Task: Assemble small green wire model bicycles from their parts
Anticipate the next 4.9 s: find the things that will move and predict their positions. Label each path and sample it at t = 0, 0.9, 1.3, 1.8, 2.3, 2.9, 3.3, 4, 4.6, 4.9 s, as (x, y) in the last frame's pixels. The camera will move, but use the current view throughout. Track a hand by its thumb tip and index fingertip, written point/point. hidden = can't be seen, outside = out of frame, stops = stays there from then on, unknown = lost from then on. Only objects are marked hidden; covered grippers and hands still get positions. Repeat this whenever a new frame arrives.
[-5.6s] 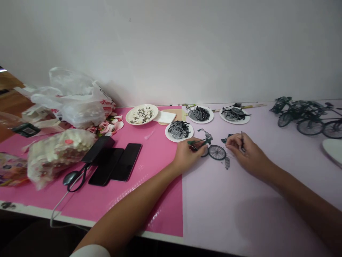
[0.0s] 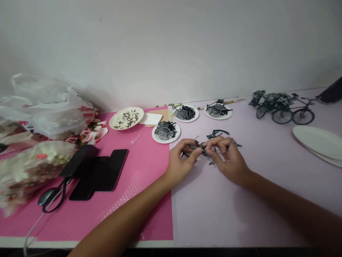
green model bicycle frame: (197, 150) (197, 164) (197, 164) (198, 162) (190, 155) (191, 155) (190, 154) (197, 159) stops
small thin screwdriver: (229, 146) (234, 149) (233, 149) (235, 143) (247, 138) (226, 139) (225, 138) (221, 143) stops
left hand: (204, 149)/(197, 147) (205, 153)/(200, 142) (205, 151)/(197, 142) (206, 152)/(198, 144) (197, 144)/(187, 138) (199, 150)/(189, 139) (197, 145)/(191, 142) (203, 151)/(197, 145) (204, 152)/(198, 145) (204, 151)/(199, 149)
right hand: (209, 150)/(223, 154) (210, 154)/(227, 159) (208, 153)/(226, 159) (211, 149)/(226, 152) (225, 139)/(236, 144) (212, 141)/(220, 144) (211, 141)/(219, 144) (206, 146)/(217, 149) stops

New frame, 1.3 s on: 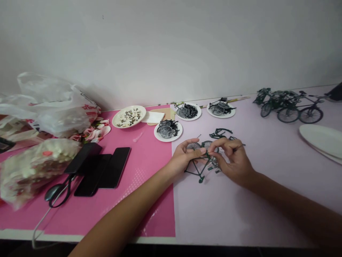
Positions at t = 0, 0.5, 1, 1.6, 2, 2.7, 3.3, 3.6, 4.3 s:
green model bicycle frame: (200, 163) (201, 161) (193, 153) (194, 154) (193, 153) (199, 158) stops
small thin screwdriver: (237, 148) (238, 142) (251, 137) (230, 138) (228, 137) (224, 141) (222, 141) (222, 142) (227, 142)
left hand: (208, 150)/(200, 141) (209, 150)/(201, 142) (200, 142)/(190, 136) (202, 148)/(191, 137) (200, 144)/(193, 140) (206, 149)/(200, 144) (207, 150)/(200, 144) (207, 149)/(202, 147) (210, 151)/(202, 148)
right hand: (211, 152)/(229, 158) (214, 148)/(230, 150) (228, 137)/(240, 142) (215, 139)/(223, 143) (214, 140)/(222, 142) (209, 145)/(220, 147) (207, 146)/(218, 148) (207, 146)/(218, 148) (210, 147)/(222, 149)

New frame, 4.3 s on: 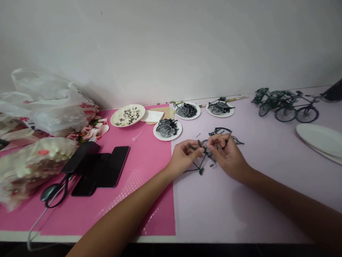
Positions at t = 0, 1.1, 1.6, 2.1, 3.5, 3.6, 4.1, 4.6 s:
left hand: (210, 149)/(202, 147) (206, 149)/(196, 139) (206, 150)/(197, 142) (205, 148)/(195, 142) (206, 150)/(195, 141) (207, 150)/(196, 140) (207, 148)/(198, 144) (207, 149)/(199, 143)

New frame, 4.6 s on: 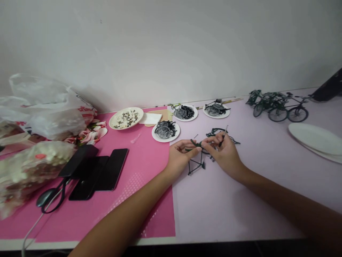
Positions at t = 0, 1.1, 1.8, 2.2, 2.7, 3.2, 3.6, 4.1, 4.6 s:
small thin screwdriver: (223, 136) (220, 137) (226, 132) (222, 133) (216, 140) (216, 141) stops
left hand: (204, 149)/(196, 144) (205, 151)/(198, 143) (203, 149)/(197, 143) (201, 147)/(196, 142) (200, 146)/(196, 141) (201, 146)/(196, 141) (202, 148)/(195, 140) (203, 150)/(194, 140) (204, 150)/(192, 139)
right hand: (203, 143)/(218, 143) (203, 145)/(219, 143) (222, 129)/(225, 142) (216, 134)/(215, 134) (209, 140)/(208, 143) (209, 142)/(207, 144) (209, 141)/(210, 143) (211, 139)/(215, 147) (209, 140)/(219, 151)

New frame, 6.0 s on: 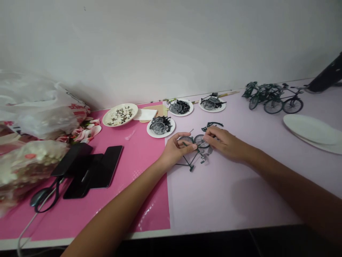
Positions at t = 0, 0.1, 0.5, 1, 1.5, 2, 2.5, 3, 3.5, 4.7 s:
right hand: (203, 136)/(210, 143) (205, 136)/(209, 143) (204, 139)/(210, 143) (201, 138)/(213, 145) (203, 141)/(209, 145) (202, 144)/(211, 148) (201, 142)/(212, 150) (200, 140)/(212, 152) (203, 145)/(209, 148) (202, 140)/(215, 149)

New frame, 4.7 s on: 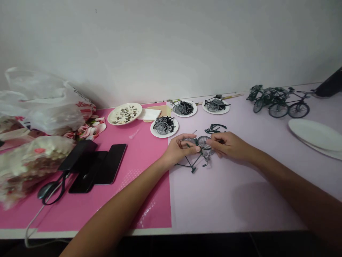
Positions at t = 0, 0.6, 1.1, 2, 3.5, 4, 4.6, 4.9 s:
green model bicycle frame: (191, 157) (176, 134) (176, 135) (186, 126) (181, 133) stops
small thin screwdriver: (216, 143) (221, 135) (198, 122) (213, 122) (220, 117) (230, 112) (242, 105) (240, 106)
left hand: (203, 150)/(196, 138) (183, 128)/(176, 126) (181, 134)/(182, 136) (185, 136)/(181, 128) (191, 139)/(186, 141) stops
right hand: (205, 142)/(218, 151) (209, 131)/(214, 141) (195, 121)/(201, 131) (198, 128)/(212, 126) (207, 117)/(215, 123) (210, 118)/(224, 117) (224, 107)/(237, 108) (222, 112)/(234, 110)

